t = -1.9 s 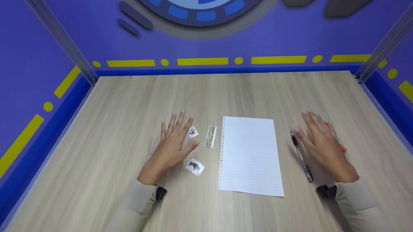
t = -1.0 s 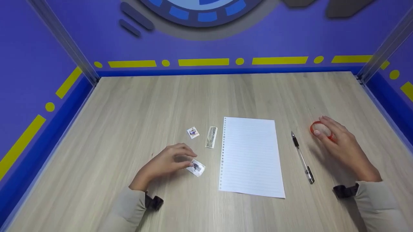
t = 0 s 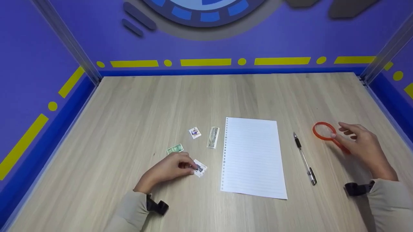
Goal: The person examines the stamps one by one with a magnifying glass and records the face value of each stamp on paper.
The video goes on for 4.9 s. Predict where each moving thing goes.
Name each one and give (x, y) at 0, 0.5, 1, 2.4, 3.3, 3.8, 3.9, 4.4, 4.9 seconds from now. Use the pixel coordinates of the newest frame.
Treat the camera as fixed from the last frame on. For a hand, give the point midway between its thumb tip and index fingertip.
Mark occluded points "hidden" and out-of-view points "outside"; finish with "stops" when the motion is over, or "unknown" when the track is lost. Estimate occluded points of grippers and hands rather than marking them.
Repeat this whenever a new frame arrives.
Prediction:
orange magnifying glass: (332, 138) (331, 138) (331, 138) (331, 140) (331, 141) (331, 136) (329, 135) (322, 130) (302, 127)
right hand: (337, 132) (336, 143) (334, 145) (335, 145) (334, 143) (333, 141) (332, 139) (326, 135) (307, 130)

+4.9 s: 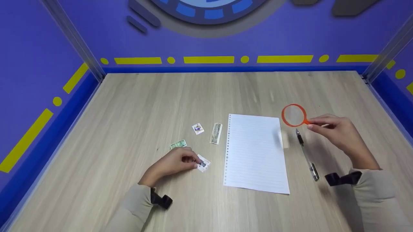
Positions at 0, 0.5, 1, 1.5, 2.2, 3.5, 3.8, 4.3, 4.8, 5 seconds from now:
orange magnifying glass: (305, 121) (281, 121) (259, 129) (242, 141) (231, 158) (224, 170) (225, 168) (231, 159) (242, 145) (247, 139)
right hand: (309, 127) (286, 127) (264, 135) (248, 146) (237, 162) (229, 174) (231, 172) (236, 163) (247, 150) (252, 145)

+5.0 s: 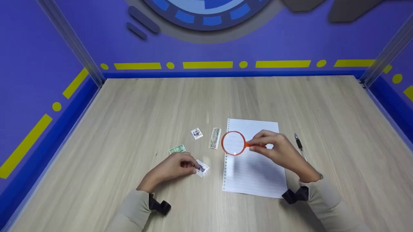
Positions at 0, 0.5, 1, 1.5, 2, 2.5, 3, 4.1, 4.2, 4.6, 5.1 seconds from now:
orange magnifying glass: (246, 144) (265, 134) (292, 128) (313, 125) (329, 128) (336, 134) stops
left hand: (200, 172) (200, 172) (200, 172) (200, 172) (200, 172) (200, 172) (200, 172) (200, 171) (200, 171) (208, 162) (229, 164)
right hand: (251, 150) (270, 140) (296, 133) (316, 131) (332, 134) (338, 140) (339, 144) (341, 143) (341, 141) (336, 137) (324, 137)

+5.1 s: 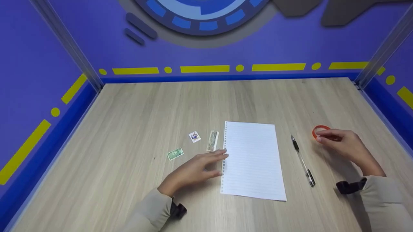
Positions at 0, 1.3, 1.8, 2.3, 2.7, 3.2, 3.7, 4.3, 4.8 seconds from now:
black and clear pen: (303, 161) (303, 161) (302, 162) (300, 161) (302, 159) (301, 154) (303, 150) (305, 133) (291, 134)
left hand: (227, 167) (236, 170) stops
right hand: (319, 138) (297, 145) (294, 146) (292, 146) (294, 142) (295, 138) (296, 135) (284, 143) (269, 147)

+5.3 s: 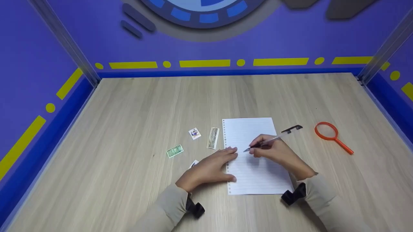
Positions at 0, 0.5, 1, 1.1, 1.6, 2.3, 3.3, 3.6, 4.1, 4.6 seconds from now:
black and clear pen: (274, 139) (267, 146) (266, 148) stops
right hand: (252, 152) (246, 158) (247, 160) stops

